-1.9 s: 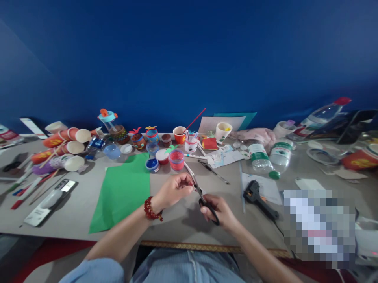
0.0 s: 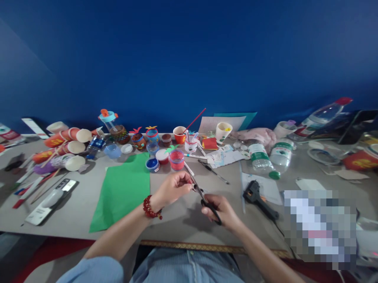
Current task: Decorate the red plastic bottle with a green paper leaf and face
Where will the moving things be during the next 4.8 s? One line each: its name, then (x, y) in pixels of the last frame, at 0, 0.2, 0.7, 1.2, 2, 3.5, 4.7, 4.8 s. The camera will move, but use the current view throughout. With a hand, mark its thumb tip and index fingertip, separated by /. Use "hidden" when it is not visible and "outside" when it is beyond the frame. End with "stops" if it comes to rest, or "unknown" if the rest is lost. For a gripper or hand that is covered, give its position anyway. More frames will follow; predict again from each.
black-handled scissors: (203, 197) (203, 197) (202, 197) (202, 198) (197, 202) (210, 187) (202, 196) (201, 195)
left hand: (193, 188)/(192, 185) (194, 187)/(192, 185) (194, 187)/(191, 184) (196, 189)/(190, 188) (192, 197)/(186, 198) (187, 195)/(187, 197) (193, 180)/(191, 186) (193, 181)/(191, 186)
right hand: (201, 209)/(211, 212) (201, 208)/(210, 212) (200, 208)/(210, 212) (203, 209)/(203, 214) (197, 207)/(197, 213) (202, 194)/(204, 198) (200, 206)/(202, 209) (198, 203)/(200, 207)

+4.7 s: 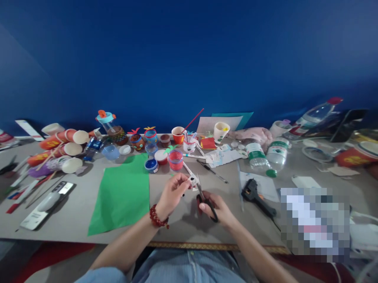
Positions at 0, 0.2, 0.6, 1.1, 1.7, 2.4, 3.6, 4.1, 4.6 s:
right hand: (200, 206)/(201, 208) (198, 202)/(200, 206) (196, 200)/(199, 204) (197, 199)/(202, 205) (197, 200)/(204, 207) (198, 201)/(210, 208) (200, 205)/(218, 207) (200, 207)/(214, 211) (200, 208)/(213, 211)

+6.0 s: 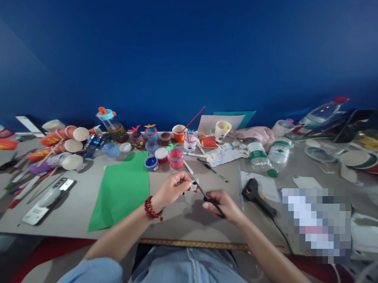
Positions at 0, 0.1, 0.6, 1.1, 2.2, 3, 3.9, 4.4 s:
black-handled scissors: (206, 197) (206, 197) (204, 194) (205, 193) (214, 179) (204, 194) stops
small white paper with drawn face features: (194, 187) (194, 187) (192, 185) (195, 187) (200, 188) (197, 180) stops
left hand: (193, 183)/(190, 186) (192, 183)/(190, 186) (191, 181)/(189, 183) (193, 178)/(192, 178) (198, 184)/(194, 188) (194, 179)/(191, 184) stops
right hand: (202, 205)/(214, 209) (202, 205)/(216, 208) (198, 200)/(215, 202) (198, 197)/(214, 203) (203, 185)/(205, 187) (200, 203)/(202, 208) (199, 203)/(202, 207) (200, 203)/(206, 207)

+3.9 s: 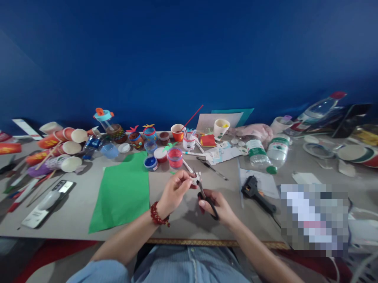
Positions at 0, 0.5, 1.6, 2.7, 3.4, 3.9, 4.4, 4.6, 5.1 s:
right hand: (198, 201)/(202, 205) (199, 201)/(206, 206) (201, 204)/(210, 208) (202, 205)/(212, 209) (200, 203)/(214, 206) stops

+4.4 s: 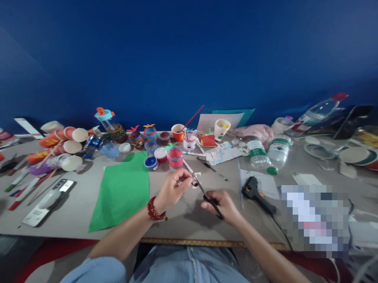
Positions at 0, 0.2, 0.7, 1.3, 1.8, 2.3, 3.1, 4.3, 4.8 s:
right hand: (200, 204)/(216, 206) (199, 203)/(216, 206) (198, 202)/(214, 206) (196, 202)/(211, 207) (201, 205)/(209, 208) (201, 204)/(213, 208) (200, 205)/(217, 206) (193, 199)/(210, 205) (197, 204)/(209, 208)

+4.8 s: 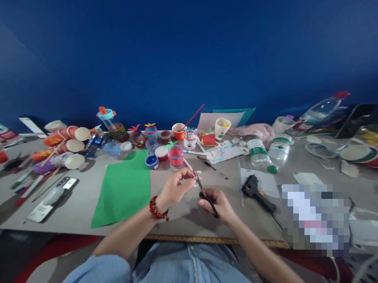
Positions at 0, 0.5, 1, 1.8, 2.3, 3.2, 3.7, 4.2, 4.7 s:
black-handled scissors: (203, 192) (203, 192) (203, 192) (217, 182) (210, 181) (214, 179) (205, 192) stops
left hand: (196, 180)/(196, 180) (196, 179)/(195, 181) (196, 178)/(196, 180) (198, 183)/(198, 183) (203, 188)/(203, 188) (202, 182)/(199, 184) (198, 180)/(198, 180) stops
right hand: (197, 201)/(209, 205) (198, 201)/(209, 204) (196, 199)/(210, 204) (205, 185)/(207, 189) (203, 188)/(207, 190) (202, 183)/(205, 187) (198, 200)/(203, 205) stops

